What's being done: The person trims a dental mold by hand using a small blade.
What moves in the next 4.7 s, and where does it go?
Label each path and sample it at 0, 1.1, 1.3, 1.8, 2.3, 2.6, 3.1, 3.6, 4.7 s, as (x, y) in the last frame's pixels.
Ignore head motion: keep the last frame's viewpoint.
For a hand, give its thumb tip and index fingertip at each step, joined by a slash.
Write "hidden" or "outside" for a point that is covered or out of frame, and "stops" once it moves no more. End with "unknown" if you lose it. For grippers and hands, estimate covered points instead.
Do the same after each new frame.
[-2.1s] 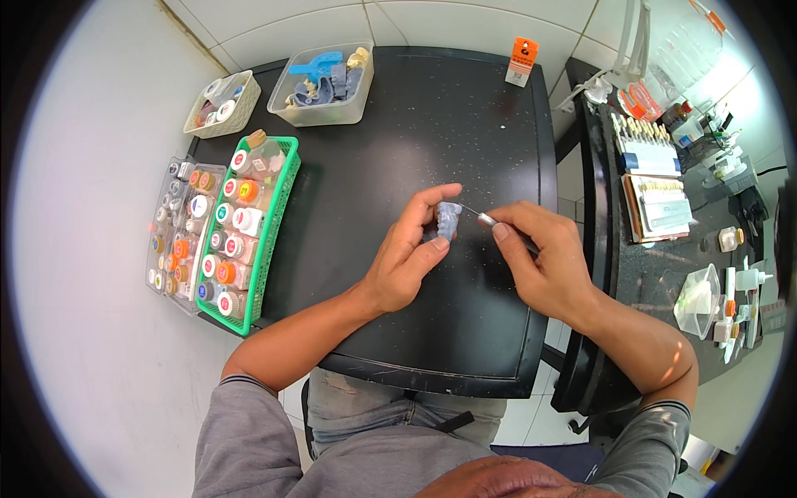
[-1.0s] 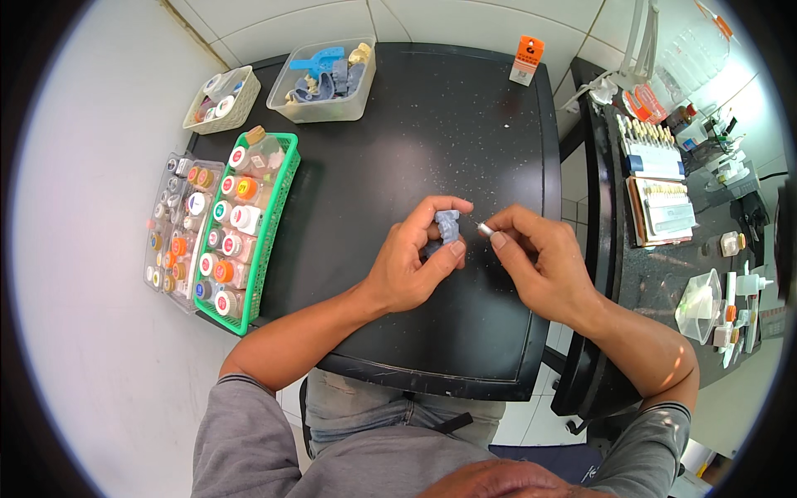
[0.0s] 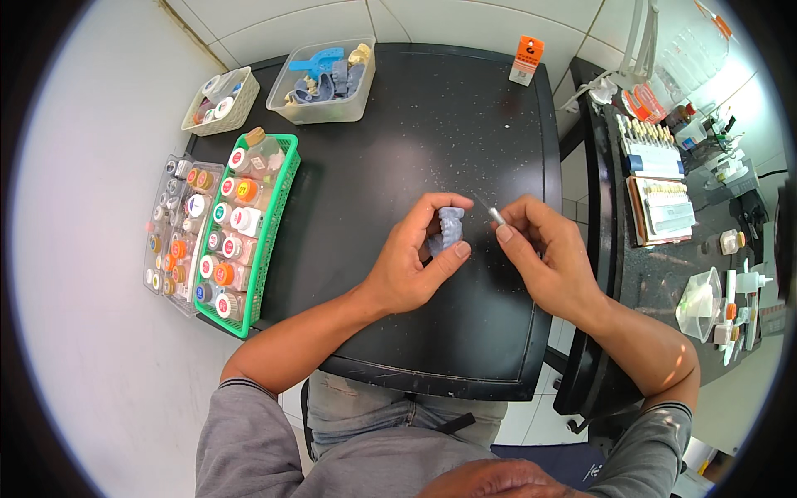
silver craft knife: (499, 219) (498, 225) (491, 229) (487, 244) (489, 239) (486, 247) stops
right hand: (501, 232)/(502, 230) (497, 234)/(500, 232) (495, 238)/(498, 245) (493, 250)/(498, 261) (496, 242)/(498, 256) (492, 249)/(495, 264) (487, 254)/(494, 267) (488, 253)/(490, 262) (487, 255)/(497, 266)

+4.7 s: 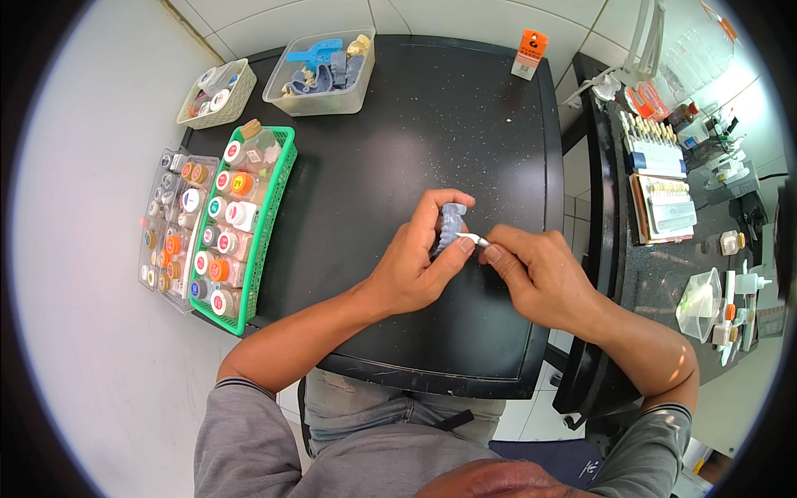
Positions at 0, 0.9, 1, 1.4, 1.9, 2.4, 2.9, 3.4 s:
blue-gray dental mold: (451, 224) (451, 226) (451, 226) (450, 227) (453, 219) (484, 232) (471, 225) (470, 226)
silver craft knife: (484, 244) (487, 240) (487, 240) (488, 240) (525, 213) (545, 200) stops
left hand: (469, 242)/(467, 202) (470, 238)/(467, 210) (470, 238)/(467, 208) (471, 239)/(468, 210) (448, 227)/(458, 191) (464, 260)/(483, 220) (474, 271)/(472, 183) (468, 252)/(477, 187)
right hand: (488, 252)/(498, 262) (490, 248)/(500, 258) (490, 248)/(500, 258) (491, 249)/(502, 258) (496, 218)/(486, 233) (506, 205)/(494, 205) (505, 214)/(496, 203) (504, 214)/(494, 204)

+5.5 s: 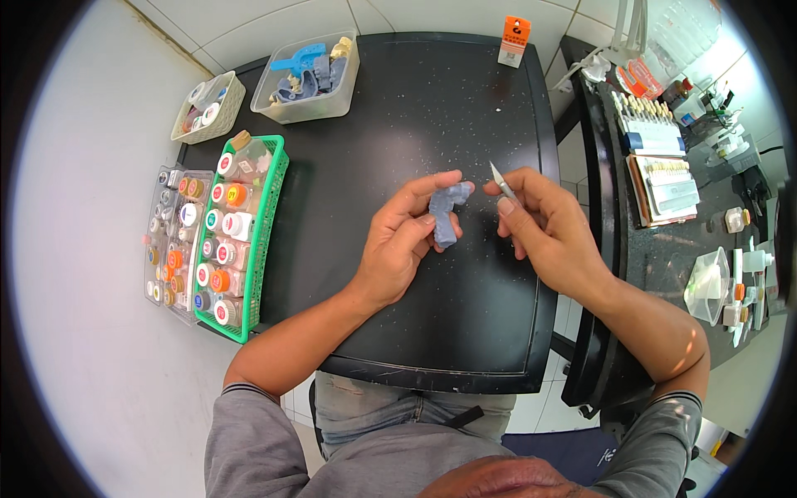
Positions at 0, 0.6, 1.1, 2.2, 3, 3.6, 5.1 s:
blue-gray dental mold: (443, 208) (450, 219) (442, 219) (451, 213) (453, 220) stops
silver craft knife: (509, 194) (508, 232) (496, 238) (485, 248) stops
left hand: (433, 219)/(451, 171) (471, 255)/(461, 182) (454, 252)/(456, 184) (465, 256)/(465, 174) (465, 260)/(471, 184) (469, 255)/(471, 188) (469, 260)/(474, 193)
right hand: (503, 200)/(489, 196) (516, 233)/(513, 228) (504, 245)/(501, 237) (495, 256)/(498, 251) (492, 261)/(490, 253) stops

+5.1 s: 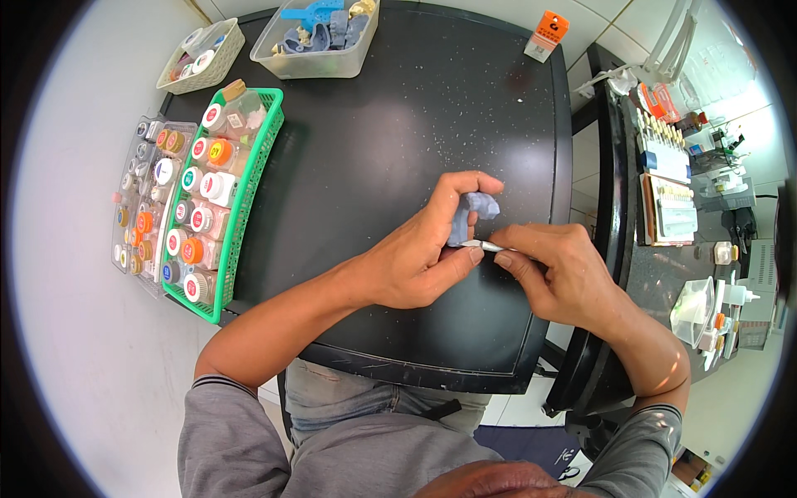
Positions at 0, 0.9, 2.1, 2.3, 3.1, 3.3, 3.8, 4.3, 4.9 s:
left hand: (474, 254)/(491, 183) (477, 251)/(492, 187) (475, 252)/(493, 188) (476, 250)/(493, 188) (478, 248)/(493, 192) (477, 247)/(493, 194) (480, 241)/(493, 193) stops

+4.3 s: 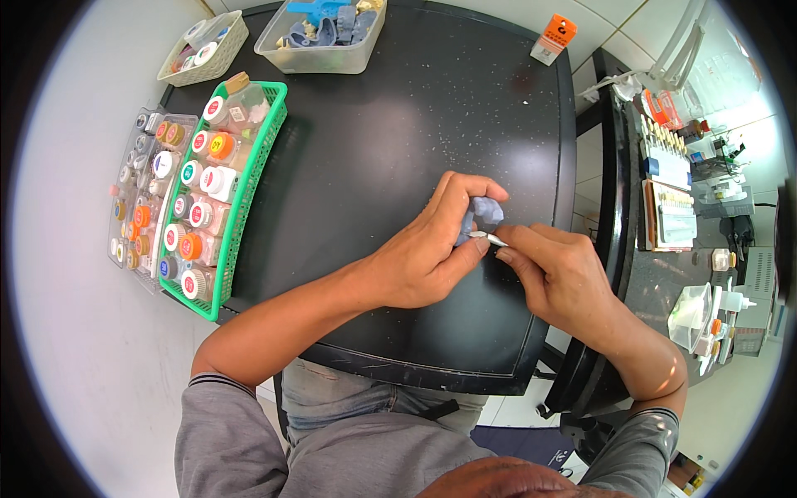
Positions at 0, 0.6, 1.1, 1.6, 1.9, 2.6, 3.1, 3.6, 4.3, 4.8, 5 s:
silver craft knife: (497, 240) (498, 237) (498, 236) (497, 232) (498, 229) (497, 216) (508, 216) (509, 233) stops
left hand: (482, 242)/(498, 191) (484, 236)/(498, 198) (486, 234)/(499, 200) (487, 229)/(496, 199) (487, 226)/(495, 200) (487, 217)/(493, 188) (496, 243)/(489, 160) (488, 255)/(488, 168) (480, 258)/(500, 176) (486, 261)/(502, 185) (485, 263)/(504, 189)
right hand: (506, 256)/(503, 240) (505, 252)/(502, 235) (506, 251)/(502, 231) (506, 248)/(502, 228) (506, 247)/(502, 226) (519, 240)/(505, 209) (515, 231)/(505, 210) (519, 234)/(531, 246) (518, 239)/(535, 250) (516, 239)/(531, 246) (516, 238)/(530, 244)

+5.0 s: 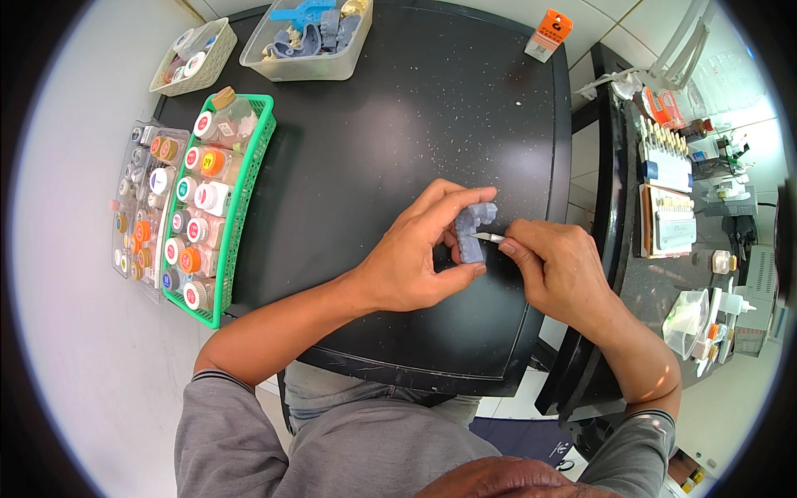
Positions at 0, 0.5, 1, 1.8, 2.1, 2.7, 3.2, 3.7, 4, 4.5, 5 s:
blue-gray dental mold: (468, 229) (469, 229) (467, 224) (467, 220) (468, 224) (468, 223) (464, 215) stops
silver craft knife: (499, 239) (499, 236) (499, 235) (503, 231) (500, 235) (501, 230) (502, 226) (516, 221) (504, 226) stops
left hand: (474, 270)/(494, 195) (480, 270)/(496, 199) (490, 268)/(487, 203) (481, 263)/(489, 191) (477, 267)/(494, 196) (480, 266)/(492, 199) (485, 256)/(486, 201) (483, 247)/(486, 173) (483, 249)/(486, 175) stops
right hand: (506, 245)/(521, 251) (504, 243)/(520, 247) (503, 243)/(519, 246) (511, 235)/(528, 247) (508, 238)/(527, 249) (506, 238)/(520, 241) (504, 235)/(521, 237) (517, 228)/(517, 215) (520, 235)/(514, 221) (523, 237)/(513, 223) (525, 240)/(511, 224)

